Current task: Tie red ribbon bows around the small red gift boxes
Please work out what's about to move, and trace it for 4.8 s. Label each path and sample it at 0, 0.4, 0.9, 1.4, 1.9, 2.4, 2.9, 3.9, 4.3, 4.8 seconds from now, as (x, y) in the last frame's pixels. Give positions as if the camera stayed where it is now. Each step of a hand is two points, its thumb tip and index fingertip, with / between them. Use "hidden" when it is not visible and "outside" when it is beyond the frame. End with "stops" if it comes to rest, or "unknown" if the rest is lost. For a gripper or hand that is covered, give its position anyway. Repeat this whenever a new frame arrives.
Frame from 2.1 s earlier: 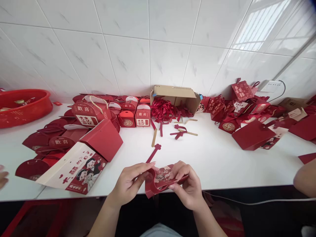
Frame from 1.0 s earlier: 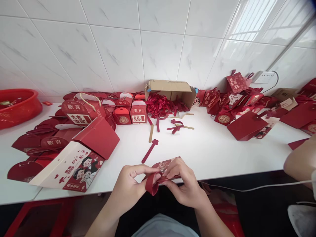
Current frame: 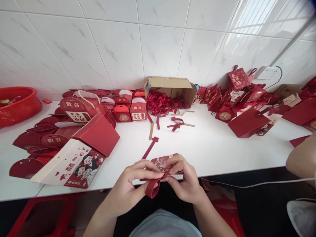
red gift box with picture print: (161, 167) (163, 162) (163, 162) (162, 164) (165, 168) (222, 127) (232, 121) stops
cream and red box with cartoon couple: (70, 165) (70, 165) (70, 165) (70, 165) (70, 165) hidden hidden (145, 142) stops
red ribbon strap: (153, 188) (153, 184) (152, 183) (153, 177) (158, 172) hidden hidden hidden hidden hidden
red ribbon strap: (176, 127) (176, 127) (176, 127) (176, 127) (176, 127) (176, 127) (175, 127) (174, 182) (171, 189) (170, 181)
left hand: (156, 181)/(166, 176) (154, 175)/(164, 175) (155, 174)/(164, 175) (153, 171)/(154, 158) (156, 168)/(154, 158) unknown
right hand: (167, 176)/(171, 176) (168, 172)/(172, 175) (166, 172)/(170, 175) (166, 171)/(171, 173) (167, 169)/(172, 162) (215, 141)/(234, 135) (176, 132)/(172, 131) (176, 180)/(172, 183) (169, 185)/(167, 191) (164, 185)/(163, 185)

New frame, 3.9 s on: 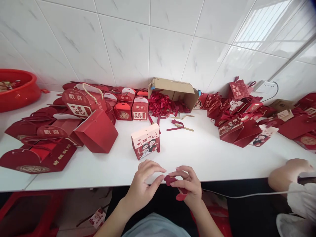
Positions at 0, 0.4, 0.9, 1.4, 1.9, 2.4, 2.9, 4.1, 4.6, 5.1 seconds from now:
cream and red box with cartoon couple: (146, 142) (146, 142) (146, 142) (146, 142) (145, 141) (164, 154) (165, 159) (161, 180) (162, 176) (159, 171)
red ribbon strap: (175, 184) (173, 191) (172, 183) (172, 181) (186, 171) (181, 163) (183, 161) (180, 163) (180, 166) (182, 171)
left hand: (162, 176)/(166, 175) (164, 183)/(171, 180) (162, 182)/(162, 183) (156, 173)/(158, 177) (144, 139)/(128, 122) (163, 150)/(163, 149) (162, 151)/(163, 153) (168, 156)/(174, 158) (165, 167)/(171, 168) (164, 181)/(167, 172)
right hand: (174, 184)/(171, 186) (168, 187)/(166, 194) (163, 188)/(162, 187) (163, 178)/(161, 179) (172, 171)/(174, 171) (166, 159)/(167, 161) (168, 158)/(169, 157) (167, 177)/(171, 172) (169, 172)/(174, 169) (169, 173)/(174, 165)

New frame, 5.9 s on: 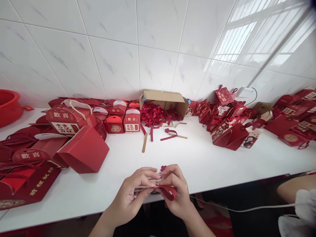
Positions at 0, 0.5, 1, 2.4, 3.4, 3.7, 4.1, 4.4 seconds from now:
cream and red box with cartoon couple: (153, 185) (158, 178) (174, 179) (207, 131) stops
red ribbon strap: (167, 192) (171, 187) (186, 172) hidden hidden hidden hidden hidden
gold ribbon strap: (182, 137) (182, 137) (182, 137) (182, 137) (149, 169) (144, 179) (149, 197) (148, 203)
left hand: (150, 187)/(155, 191) (153, 176)/(148, 170) (155, 188)/(146, 160) (120, 177)/(112, 167) (143, 171)/(146, 167) (140, 179)/(146, 175) (135, 186)/(139, 187) (134, 191)/(138, 193)
right hand: (160, 187)/(160, 189) (161, 183)/(163, 182) (185, 182)/(183, 167) (170, 128)/(171, 126) (146, 174)/(146, 168) (144, 183)/(143, 178) (139, 192)/(140, 185) (139, 198)/(140, 191)

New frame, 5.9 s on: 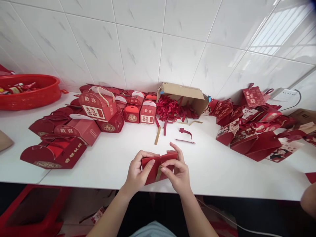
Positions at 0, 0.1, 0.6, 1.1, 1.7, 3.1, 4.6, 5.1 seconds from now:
plain red gift box: (159, 168) (159, 168) (159, 169) (163, 168) (159, 178) (168, 176) (170, 181) (171, 176)
gold ribbon strap: (159, 171) (159, 171) (160, 170) (157, 167) (151, 183) (158, 184) (164, 180) (169, 167)
left hand: (153, 160)/(153, 159) (153, 159)/(153, 159) (153, 161)/(154, 161) (156, 166)/(146, 154) (142, 168)/(133, 161) (159, 177)/(165, 174) (157, 177)/(153, 166) (161, 171)/(160, 168)
right hand: (162, 168)/(162, 167) (162, 167)/(162, 166) (162, 162)/(162, 159) (168, 160)/(173, 159) (165, 183)/(171, 182) (167, 182)/(173, 181) (165, 182)/(174, 184) (167, 174)/(174, 176)

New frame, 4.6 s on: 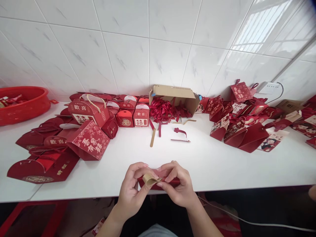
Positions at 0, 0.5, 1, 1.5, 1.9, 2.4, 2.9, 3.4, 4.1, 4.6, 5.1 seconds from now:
plain red gift box: (159, 180) (160, 176) (166, 172) (213, 129) (220, 121) stops
red floral gift box with lettering: (90, 141) (90, 141) (90, 141) (90, 141) (90, 141) (90, 141) (104, 149) (138, 162) (141, 152) stops
gold ribbon strap: (150, 180) (156, 166) (163, 157) (222, 116) (228, 109) stops
red ribbon strap with gold stud: (180, 140) (180, 140) (180, 140) (180, 140) (180, 140) (180, 140) (181, 147) (184, 145) (171, 153) (167, 191) (151, 202)
left hand: (151, 179)/(146, 169) (155, 173)/(154, 170) (158, 172)/(152, 156) (161, 179)/(162, 166) (160, 178)/(162, 167) (109, 159)/(77, 156) (97, 149)/(81, 143) (130, 160)/(130, 155) (161, 167)/(163, 158) (170, 173)/(175, 171) (172, 183)/(181, 181)
right hand: (159, 182)/(167, 184) (161, 175)/(168, 176) (170, 182)/(172, 165) (211, 134)/(220, 133) (217, 124)/(227, 124) (189, 144)/(192, 135) (186, 148)/(186, 149) (190, 146)/(189, 146) (186, 157)/(184, 152) (178, 178)/(180, 171) (176, 185)/(177, 185)

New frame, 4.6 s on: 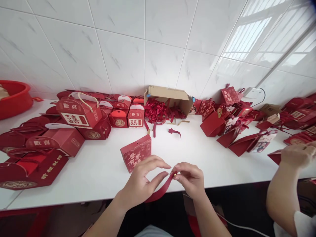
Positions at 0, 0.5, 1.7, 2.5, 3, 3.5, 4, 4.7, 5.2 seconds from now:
red floral gift box with lettering: (137, 153) (137, 153) (137, 153) (151, 162) (150, 163) (161, 162) (180, 165) (172, 170) (169, 167)
red ribbon strap with gold stud: (162, 189) (147, 200) (140, 174) (142, 182) (139, 175) (156, 159) (159, 164) (156, 175) (159, 180)
left hand: (165, 172)/(170, 170) (167, 182)/(176, 179) (152, 176)/(158, 177) (150, 157)/(151, 158) (146, 158)/(151, 158) (143, 163)/(142, 157) (150, 170)/(153, 165) (145, 164)/(147, 162) (156, 174)/(165, 171)
right hand: (173, 177)/(175, 169) (171, 184)/(172, 183) (156, 179)/(159, 179) (160, 175)/(160, 175) (153, 159)/(150, 159) (165, 158)/(170, 158) (183, 163)/(190, 164) (169, 184)/(175, 182) (165, 176)/(169, 176)

